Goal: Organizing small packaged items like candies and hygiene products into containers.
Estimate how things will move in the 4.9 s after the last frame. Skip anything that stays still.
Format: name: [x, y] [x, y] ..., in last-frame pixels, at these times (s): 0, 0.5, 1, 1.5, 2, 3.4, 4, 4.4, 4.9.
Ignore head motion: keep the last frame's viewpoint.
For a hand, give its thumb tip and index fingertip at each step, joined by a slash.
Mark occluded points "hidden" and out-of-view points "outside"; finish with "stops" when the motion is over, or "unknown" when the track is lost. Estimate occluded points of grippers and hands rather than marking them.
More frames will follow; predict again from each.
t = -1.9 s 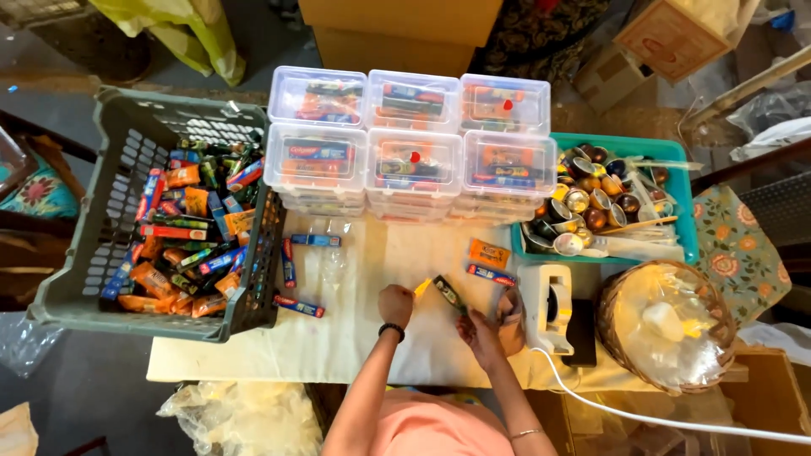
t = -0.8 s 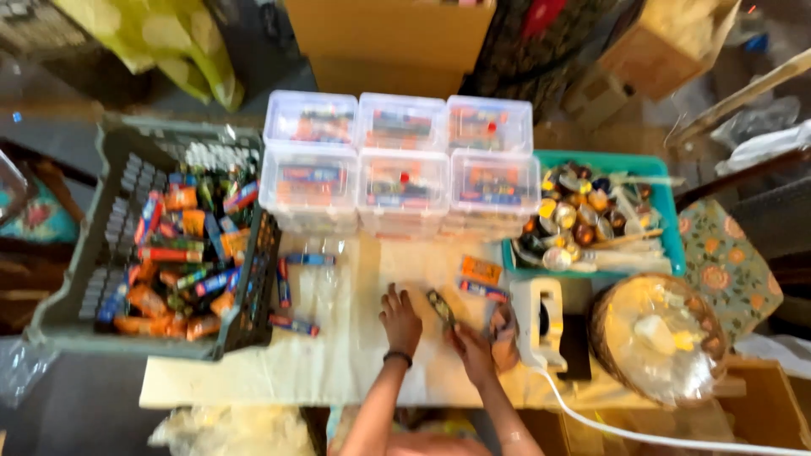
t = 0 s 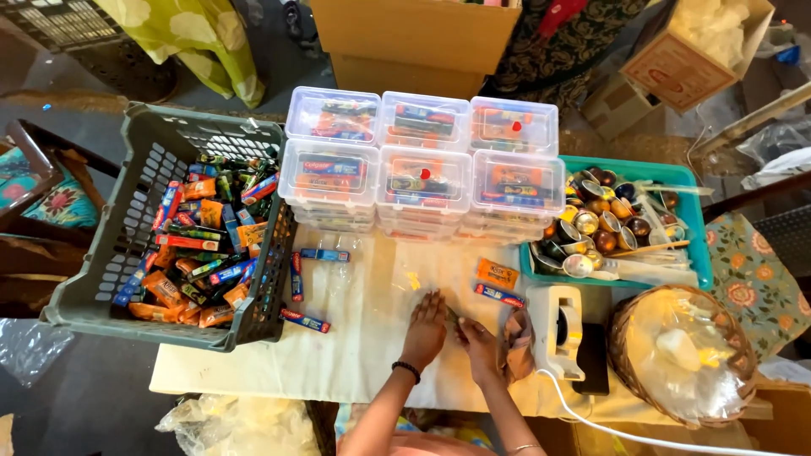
dark green small packet: [452, 319] [425, 288] [410, 289] [416, 278] stops
blue and red mini toothpaste box: [499, 295] [499, 295] [499, 295] [496, 291] [445, 314] [408, 288] [407, 285] [403, 289] [400, 289]
left hand: [439, 323]/[440, 296] [442, 321]/[443, 294] [446, 325]/[445, 293] [433, 314]/[406, 287] [424, 321]/[413, 290] [415, 325]/[415, 291] [414, 327]/[399, 295] [415, 322]/[397, 296] [418, 320]/[397, 294]
right hand: [462, 321]/[459, 321] [452, 307]/[447, 306] [447, 304]/[436, 303] [500, 301]/[506, 281] [467, 328]/[463, 314] [439, 309]/[434, 304] [476, 290]/[472, 284] [423, 308]/[425, 295] [428, 306]/[427, 292]

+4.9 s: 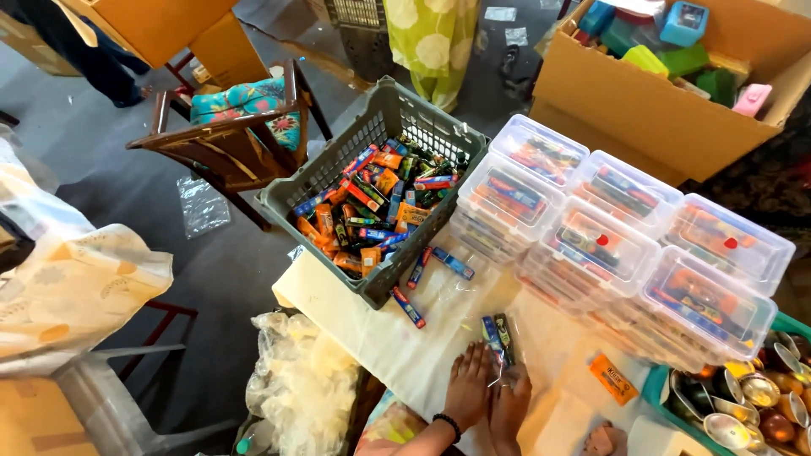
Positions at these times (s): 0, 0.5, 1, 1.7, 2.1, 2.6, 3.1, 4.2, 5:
orange soap packet: [612, 379] [612, 379] [606, 378] [538, 410] [524, 414] [524, 412] [504, 382] [490, 356] [480, 347]
left hand: [490, 380]/[484, 344] [486, 381]/[484, 348] [472, 387]/[489, 351] [475, 387]/[496, 365] [488, 397]/[502, 378] [476, 396]/[488, 369] [477, 399]/[484, 369] [476, 409]/[486, 379] [463, 406]/[476, 381]
right hand: [506, 374]/[512, 360] [496, 366]/[498, 364] [586, 373]/[609, 358] [534, 419]/[541, 404] [513, 415]/[526, 404] [521, 412]/[523, 404] [510, 388]/[511, 376] [504, 374]/[507, 371] [481, 364]/[484, 363]

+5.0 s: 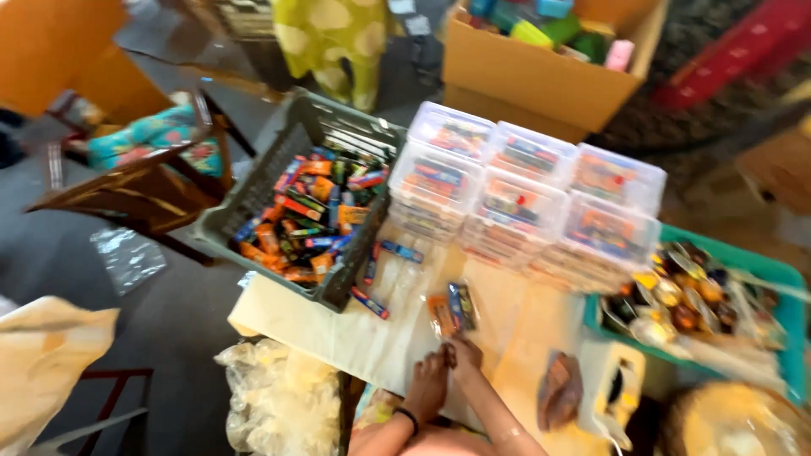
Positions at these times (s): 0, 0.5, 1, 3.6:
dark green small packet: [466, 305] [472, 303] [511, 306] [492, 320]
blue and red mini toothpaste box: [456, 308] [464, 305] [517, 302] hidden
orange soap packet: [441, 317] [441, 307] [463, 302] hidden
small clear plastic bag: [452, 313] [457, 306] [484, 306] [492, 322]
left hand: [440, 376]/[447, 349] [445, 335]/[458, 308] [453, 336]/[468, 309] [428, 320]/[430, 312]
right hand: [450, 333]/[453, 331] [482, 378]/[477, 369] outside unknown

